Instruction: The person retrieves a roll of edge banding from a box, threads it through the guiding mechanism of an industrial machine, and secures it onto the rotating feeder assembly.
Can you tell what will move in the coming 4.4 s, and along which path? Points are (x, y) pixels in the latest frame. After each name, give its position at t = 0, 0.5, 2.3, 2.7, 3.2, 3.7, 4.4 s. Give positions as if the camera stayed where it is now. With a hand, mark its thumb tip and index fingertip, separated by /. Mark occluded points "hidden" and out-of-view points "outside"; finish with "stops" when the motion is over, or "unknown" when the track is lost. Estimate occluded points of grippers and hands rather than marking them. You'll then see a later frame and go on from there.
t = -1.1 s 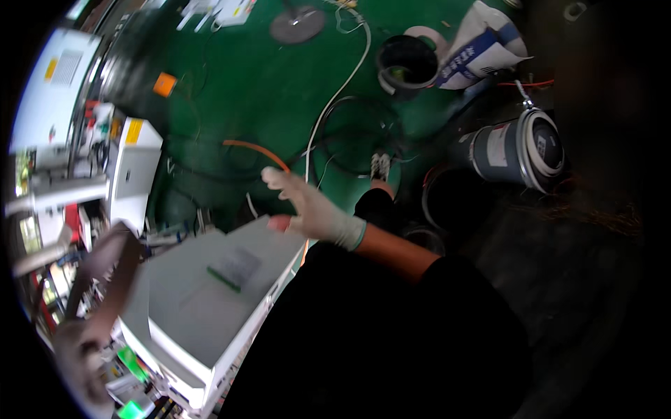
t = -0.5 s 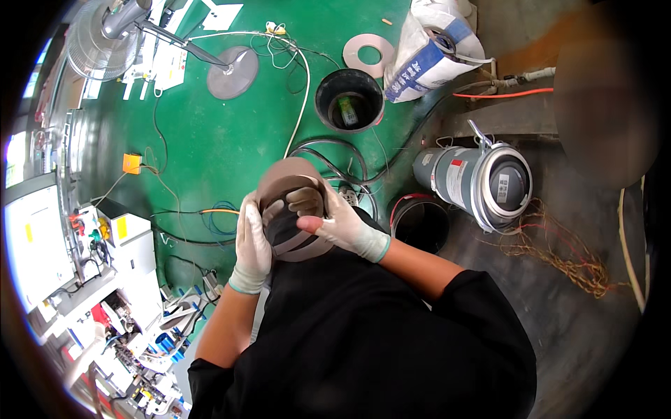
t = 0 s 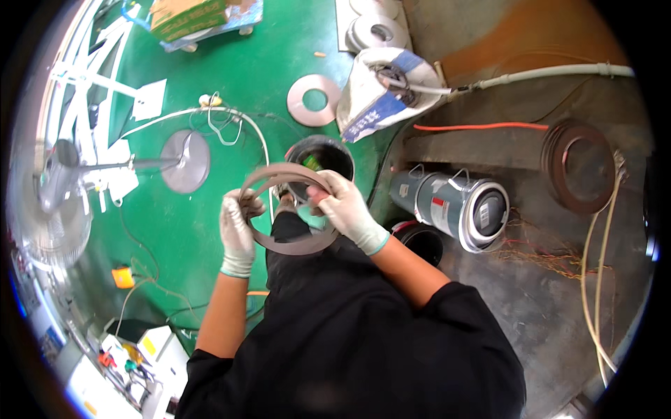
brown coil of edge banding: (290, 208) (451, 102) hidden hidden hidden hidden hidden
left hand: (228, 200)/(251, 193) (240, 178)/(240, 178) (303, 267)/(299, 265) (235, 296)/(241, 294) (267, 292)/(274, 289) (216, 290)/(219, 287) (82, 286)/(85, 284)
right hand: (311, 196)/(309, 181) (476, 117)/(472, 119) (314, 117)/(306, 115) (215, 176)/(211, 171) (184, 241)/(186, 235) (122, 288)/(124, 283) (90, 204)/(94, 205)

